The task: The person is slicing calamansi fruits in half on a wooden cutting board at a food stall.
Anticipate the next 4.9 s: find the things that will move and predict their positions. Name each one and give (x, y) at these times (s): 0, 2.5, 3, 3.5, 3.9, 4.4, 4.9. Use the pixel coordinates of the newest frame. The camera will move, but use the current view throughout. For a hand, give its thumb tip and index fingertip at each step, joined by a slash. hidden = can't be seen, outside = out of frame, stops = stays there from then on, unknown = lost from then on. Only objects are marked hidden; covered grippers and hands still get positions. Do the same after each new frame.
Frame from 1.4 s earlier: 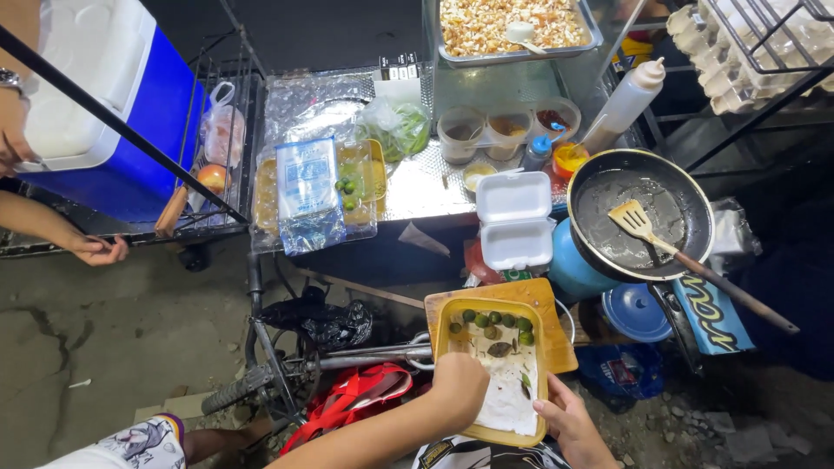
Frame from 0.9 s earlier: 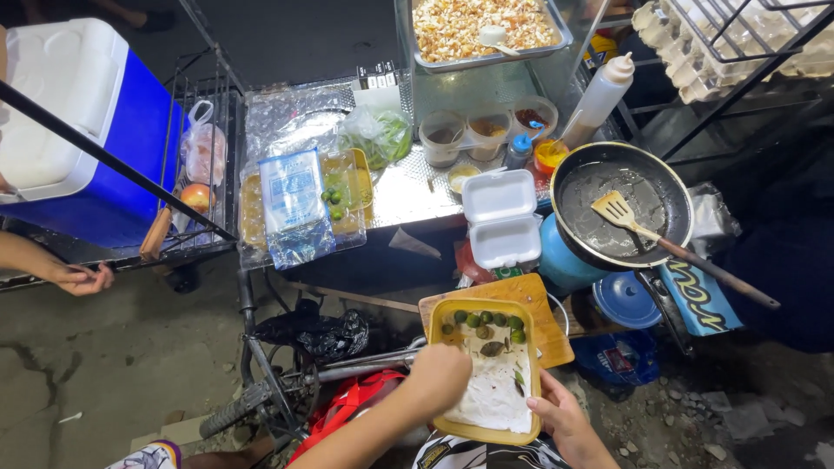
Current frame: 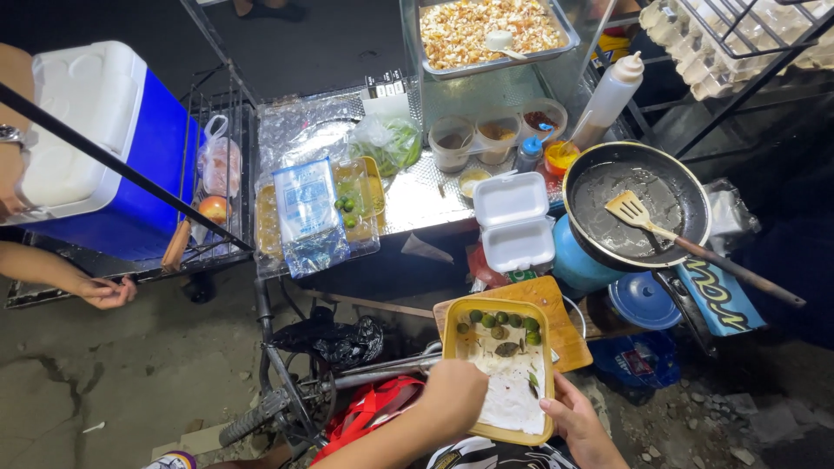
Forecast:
yellow plastic tub: (498, 370) hidden hidden (510, 353) (508, 350) (513, 358) (524, 360)
stained white paper liner: (506, 384) hidden hidden (509, 364) (524, 367) (530, 378) (528, 378)
left hand: (464, 390)/(466, 403) (355, 179)/(351, 177) (354, 176)/(349, 179) (484, 295)/(478, 301) (515, 326)/(504, 313) (518, 336)/(512, 330) (522, 334)/(521, 324)

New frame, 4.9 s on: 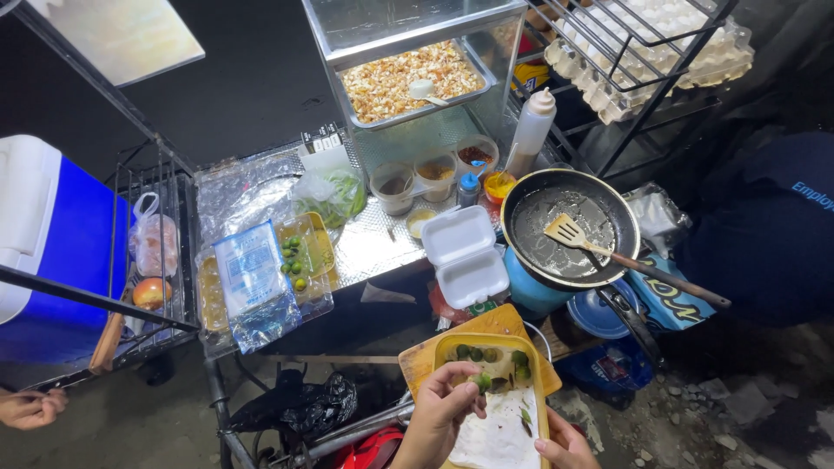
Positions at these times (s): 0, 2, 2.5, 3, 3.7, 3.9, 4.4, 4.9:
yellow plastic tub: (491, 404) hidden hidden (483, 395) stops
stained white paper liner: (498, 422) hidden hidden (484, 406) (486, 422) (485, 420) (480, 415) (481, 410)
small bunch of green calamansi: (482, 383) (309, 314) (285, 282) hidden hidden hidden hidden hidden
handful of green calamansi: hidden hidden hidden hidden (462, 370) (433, 389) (435, 381) (437, 374)
left hand: (477, 385)/(477, 373) (336, 296)/(328, 300) (298, 276)/(286, 280) (442, 366)/(440, 381) (466, 379)/(462, 370) (436, 372)/(453, 368) (438, 366)/(442, 363) (450, 378)/(444, 379)

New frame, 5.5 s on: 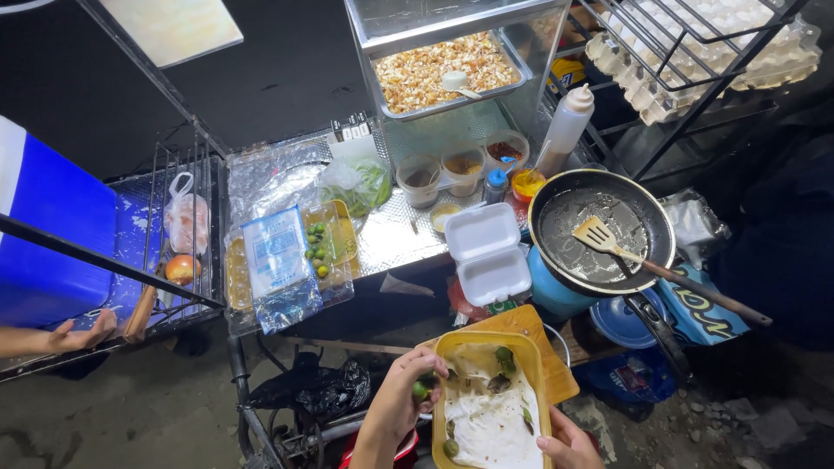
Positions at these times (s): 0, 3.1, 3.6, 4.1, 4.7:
yellow plastic tub: (491, 401) hidden hidden (489, 384) (486, 385)
stained white paper liner: (491, 416) hidden hidden (486, 393) (502, 420)
handful of green calamansi: (422, 388) hidden (313, 221) stops
left hand: (437, 360)/(440, 370) (316, 214)/(317, 217) (308, 204)/(313, 204) (446, 325)/(442, 333) (516, 360)/(504, 345)

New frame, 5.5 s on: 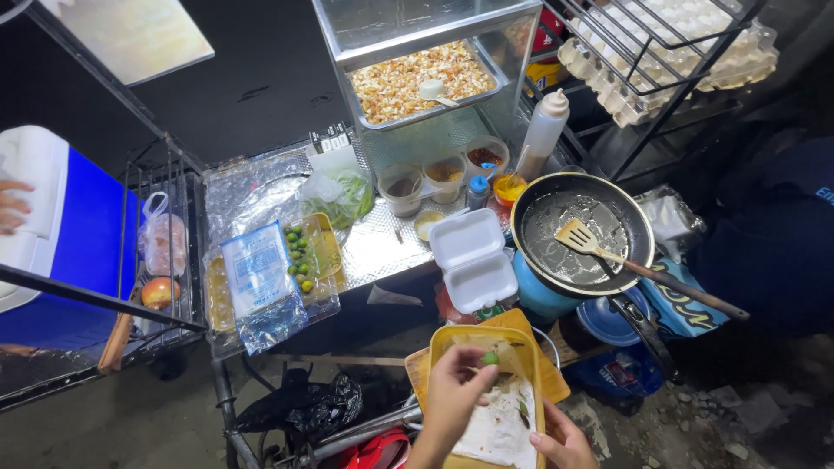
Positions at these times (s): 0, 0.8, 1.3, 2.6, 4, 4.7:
stained white paper liner: (498, 418) (483, 405) (485, 389) (486, 404) (490, 388) (508, 394)
handful of dark green calamansi: (490, 358) (487, 398) (486, 424) hidden hidden hidden
left hand: (496, 368)/(489, 358) (430, 369)/(432, 366) (492, 436)/(480, 428) (500, 415)/(491, 407) (487, 425)/(477, 428) (498, 425)/(494, 360)
right hand: (532, 428)/(529, 395) (520, 423)/(519, 388) (528, 421)/(517, 389) (520, 431)/(511, 398) (530, 420)/(522, 390) (538, 430)/(528, 396)

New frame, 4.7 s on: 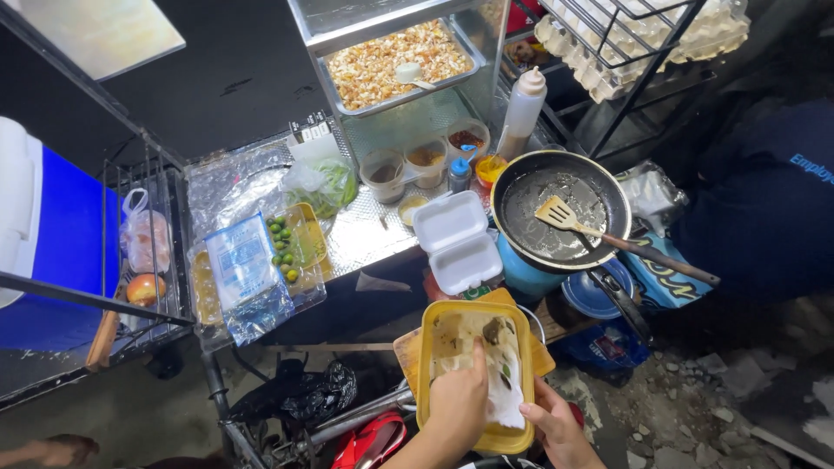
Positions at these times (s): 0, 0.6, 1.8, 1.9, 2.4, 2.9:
yellow plastic tub: (476, 375) (507, 402) (668, 392) (669, 380) (673, 336) (672, 337)
stained white paper liner: (493, 369) (528, 385) (672, 367) (668, 360) (646, 332) (625, 318)
left hand: (484, 399)/(478, 336) (513, 405)/(502, 338) (650, 377)/(649, 371) (648, 374)/(650, 366) (629, 343)/(631, 338) (615, 328)/(613, 324)
right hand: (520, 400)/(512, 369) (550, 433)/(539, 396) (703, 415)/(702, 414) (701, 403)/(699, 401) (685, 343)/(692, 345) (675, 337)/(696, 350)

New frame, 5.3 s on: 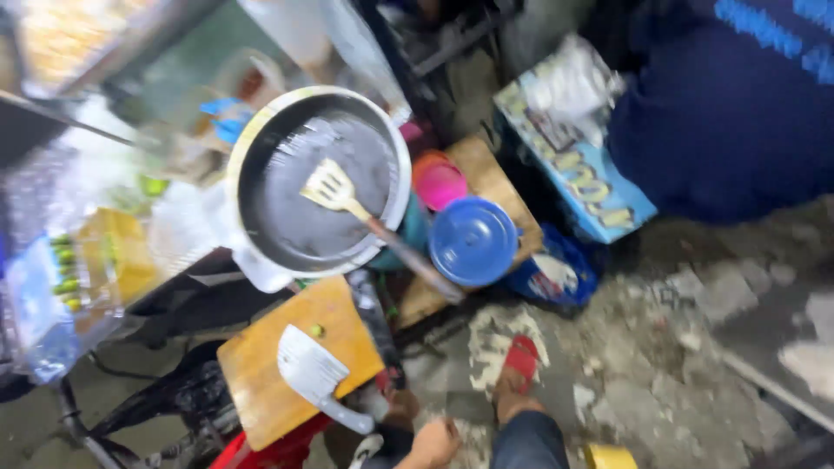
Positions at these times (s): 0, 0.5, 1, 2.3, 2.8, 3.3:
yellow plastic tub: hidden hidden (370, 419) hidden (142, 447) hidden
left hand: (455, 428)/(452, 432) (423, 454)/(419, 458) (263, 465)/outside unknown

